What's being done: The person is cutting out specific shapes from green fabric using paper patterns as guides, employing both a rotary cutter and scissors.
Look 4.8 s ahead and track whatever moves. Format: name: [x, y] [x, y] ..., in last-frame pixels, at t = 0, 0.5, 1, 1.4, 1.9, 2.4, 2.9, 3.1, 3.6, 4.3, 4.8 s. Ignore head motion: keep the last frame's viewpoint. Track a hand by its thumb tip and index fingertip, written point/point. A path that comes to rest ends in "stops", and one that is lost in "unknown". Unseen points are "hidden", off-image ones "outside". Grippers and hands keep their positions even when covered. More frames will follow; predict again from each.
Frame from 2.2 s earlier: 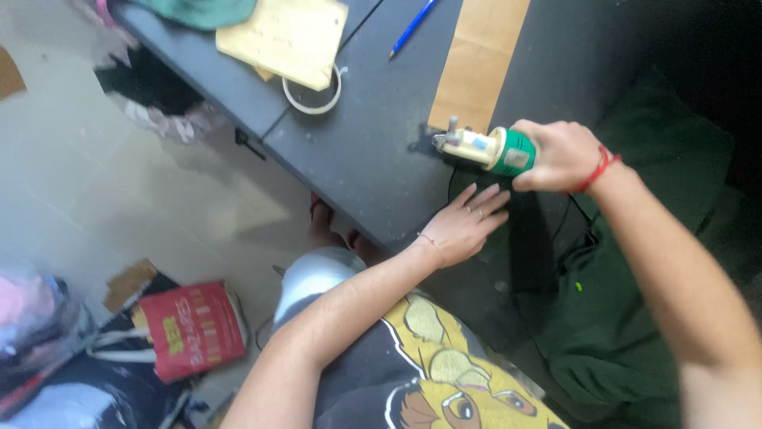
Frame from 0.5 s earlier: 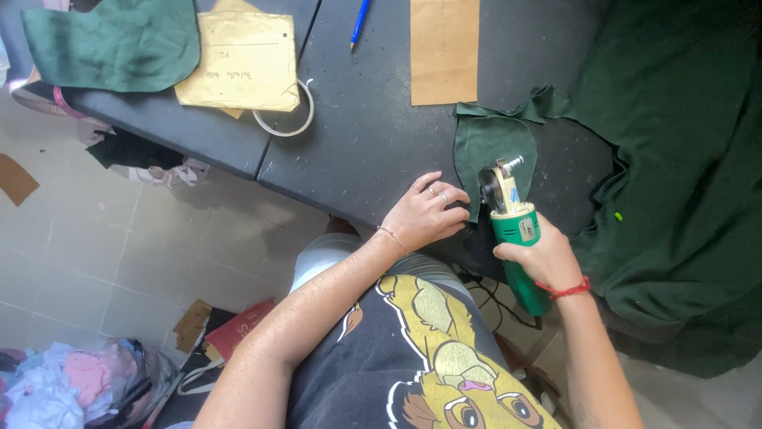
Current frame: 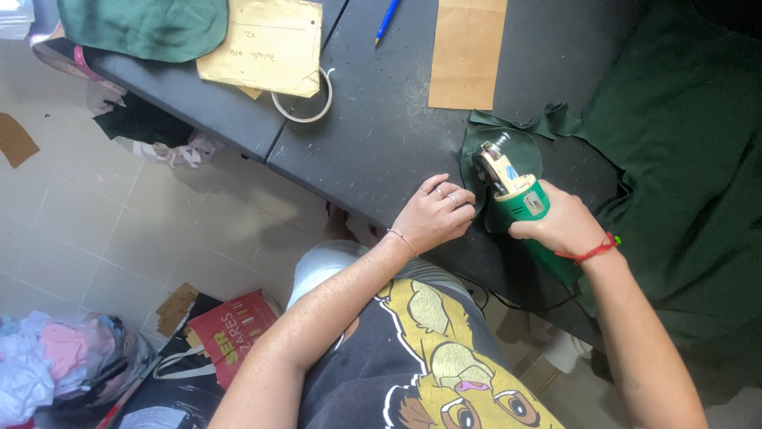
green electric rotary cutter: [522, 203] [489, 238] [487, 197] [476, 230] [576, 280] [581, 281] [531, 203] [517, 186] [503, 125] [471, 131] [471, 131]
small green fabric cutout: [512, 153] [512, 153] [512, 153] [512, 153] [512, 153] [522, 199] [344, 59] outside outside outside hidden
narrow green fabric scrap: hidden [460, 179] [458, 165] [255, 206] hidden hidden hidden hidden hidden hidden hidden
large dark green fabric: [685, 167] [685, 167] [685, 167] [685, 167] [685, 167] [685, 167] [685, 167] [685, 167] [685, 167] outside [676, 144]
left hand: [474, 214]/[471, 212] [432, 190]/[445, 186] [428, 193]/[440, 191] [215, 204]/[229, 196] [403, 155]/[416, 151] [521, 189]/[517, 169] [314, 19]/[322, 18] outside outside [528, 119]/[544, 115] [404, 109]/[406, 86]
right hand: [504, 234]/[520, 197] [460, 249]/[487, 241] [457, 206]/[482, 204] [460, 251]/[479, 233] [535, 280]/[559, 270] [536, 278]/[565, 280] [498, 214]/[543, 217] [486, 201]/[532, 204] [461, 157]/[511, 155] [629, 239]/[640, 229] [606, 233]/[611, 230]

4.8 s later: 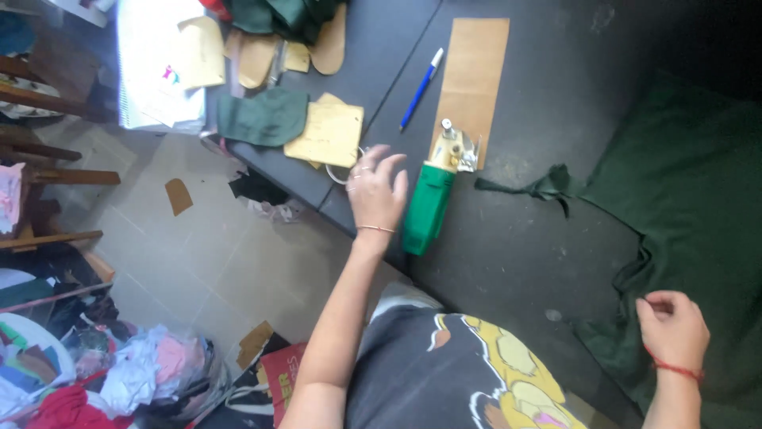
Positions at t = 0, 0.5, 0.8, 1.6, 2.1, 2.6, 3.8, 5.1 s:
large dark green fabric: [691, 226] [691, 226] [691, 226] [691, 226] [691, 226] [691, 226] outside [728, 196]
large yellow paper pattern: [327, 132] [341, 117] [459, 124] [581, 95] [572, 59] stops
brown rectangular paper pattern: [473, 91] [473, 91] [473, 91] [473, 91] [486, 87] [693, 116] [503, 41] [503, 41]
left hand: [402, 174]/[403, 159] [357, 140]/[358, 116] [444, 155]/[455, 159] [553, 247]/[557, 255] [477, 107]/[457, 41] [667, 116]/[658, 81] [577, 195]/[576, 184] [552, 96]/[558, 105]
right hand: [642, 304]/[649, 302] [619, 275]/[619, 264] [572, 264]/[562, 254] [595, 132]/[586, 143] [543, 139]/[551, 132] [651, 234]/[649, 223] [628, 368]/[634, 360] [738, 135]/[732, 123]

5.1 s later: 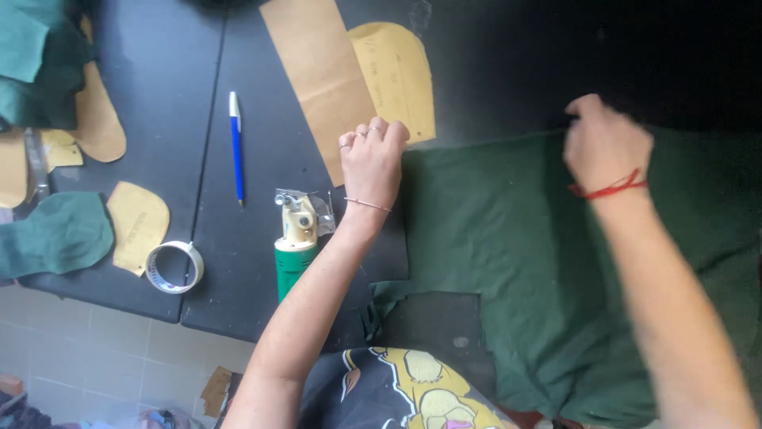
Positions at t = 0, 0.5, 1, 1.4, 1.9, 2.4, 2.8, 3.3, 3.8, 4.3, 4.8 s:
large dark green fabric: [571, 262] [606, 269] stops
large yellow paper pattern: [395, 81] [377, 80] [470, 181] [466, 180] [469, 177] stops
left hand: [387, 134]/[395, 146] [408, 172]/[363, 118] [413, 182]/[429, 166] [428, 194]/[441, 184] [438, 202]/[446, 189] [488, 207]/[500, 167] [488, 201]/[503, 167] [486, 191]/[503, 166] [483, 196]/[503, 170] [494, 191]/[508, 168] [473, 194]/[517, 173]
right hand: [582, 126]/[574, 112] [402, 96]/[411, 96] [469, 211]/[464, 223] [479, 209]/[474, 229] [502, 203]/[498, 213] [537, 191]/[542, 181] [521, 163]/[528, 154] [522, 155]/[525, 150] [534, 148]/[544, 150] [522, 130]/[525, 127] [526, 184]/[530, 184]

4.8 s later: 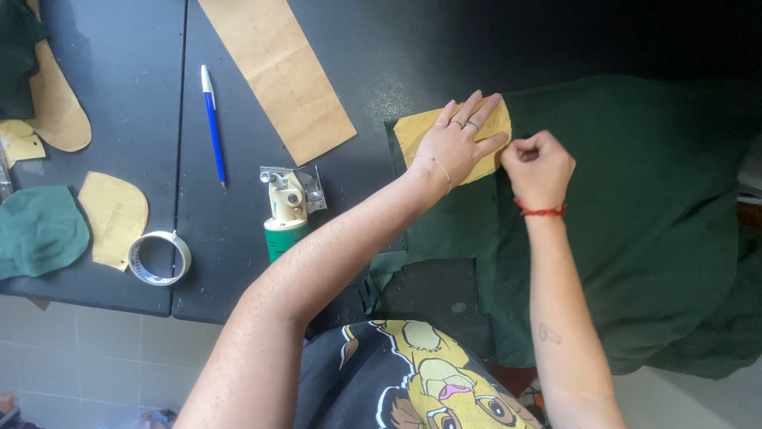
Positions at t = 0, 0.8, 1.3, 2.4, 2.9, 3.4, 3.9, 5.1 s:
small yellow paper pattern: hidden hidden hidden hidden outside outside [278, 371] [456, 245]
left hand: [462, 163]/[505, 138] [455, 185]/[500, 137] [414, 157]/[458, 144] [407, 108]/[428, 114] [68, 287]/[59, 292] outside [313, 343]/[313, 358] [402, 244]/[407, 260]
right hand: [514, 147]/[518, 147] [441, 200]/[445, 199] [473, 174]/[476, 167] [425, 218]/[426, 217] [361, 272]/[355, 265] [328, 273]/[325, 267] [518, 261]/[471, 254] [490, 237]/[499, 234]

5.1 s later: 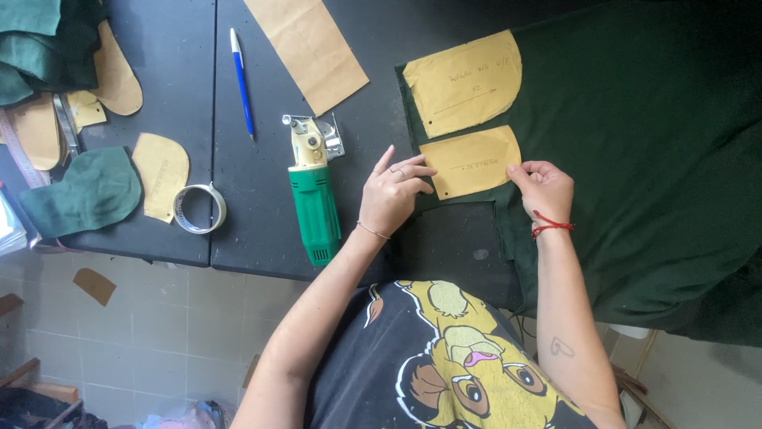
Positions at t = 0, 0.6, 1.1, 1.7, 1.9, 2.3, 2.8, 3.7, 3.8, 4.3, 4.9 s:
small neon green chalk: hidden [538, 166] [420, 145] hidden hidden hidden hidden hidden hidden hidden [473, 235]
left hand: [421, 176]/[427, 193] [469, 179]/[480, 170] [459, 188]/[463, 178] [473, 181]/[485, 168] [493, 167]/[493, 162] [484, 170]/[506, 158] [468, 171]/[508, 162] [460, 154]/[466, 158] [451, 147]/[459, 154] [437, 143]/[450, 150] [450, 150]/[460, 123]
right hand: [508, 166]/[518, 166] [538, 166]/[531, 157] [421, 146]/[419, 138] [507, 123]/[508, 115] [515, 120]/[518, 112] [516, 150]/[520, 147] [472, 195]/[471, 192] [475, 179]/[479, 171] [435, 173]/[437, 165] [427, 184]/[436, 183] [474, 242]/[477, 235]

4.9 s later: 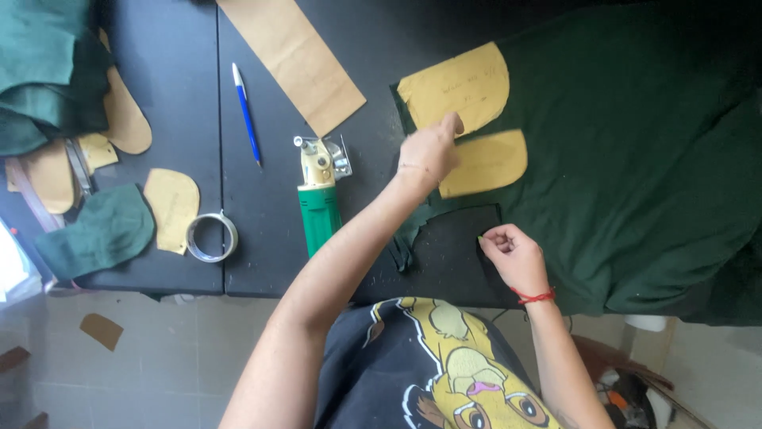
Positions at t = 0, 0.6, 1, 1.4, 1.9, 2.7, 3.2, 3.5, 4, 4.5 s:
green electric rotary cutter: [318, 200] [318, 200] [309, 204] [344, 234] [420, 283] [420, 220] [466, 205] [513, 210] [555, 193] [560, 157]
large dark green fabric: [613, 161] [613, 161] [613, 161] [613, 161] [613, 161] [550, 171] [563, 165] [574, 146] [595, 141] [599, 135]
large yellow paper pattern: [456, 89] [470, 91] [387, 33] [264, 27] [271, 34] stops
small yellow paper pattern: [481, 163] [471, 108] [381, 47] [252, 33] [261, 38] stops
left hand: [450, 157]/[456, 131] [436, 104]/[437, 67] [358, 49]/[343, 22] [247, 75]/[218, 37] [409, 225]/[416, 204] [403, 205]/[413, 203] [403, 203]/[412, 202] [404, 205]/[412, 205] [413, 218]/[418, 207] [402, 201]/[422, 204]
right hand: [484, 244]/[486, 237] [412, 250]/[411, 242] [286, 205]/[323, 180] [331, 242]/[365, 222] [387, 269]/[422, 279] [402, 194]/[424, 218] [443, 179]/[460, 202] [476, 202]/[500, 211] [527, 201]/[549, 186] [544, 173]/[548, 149]

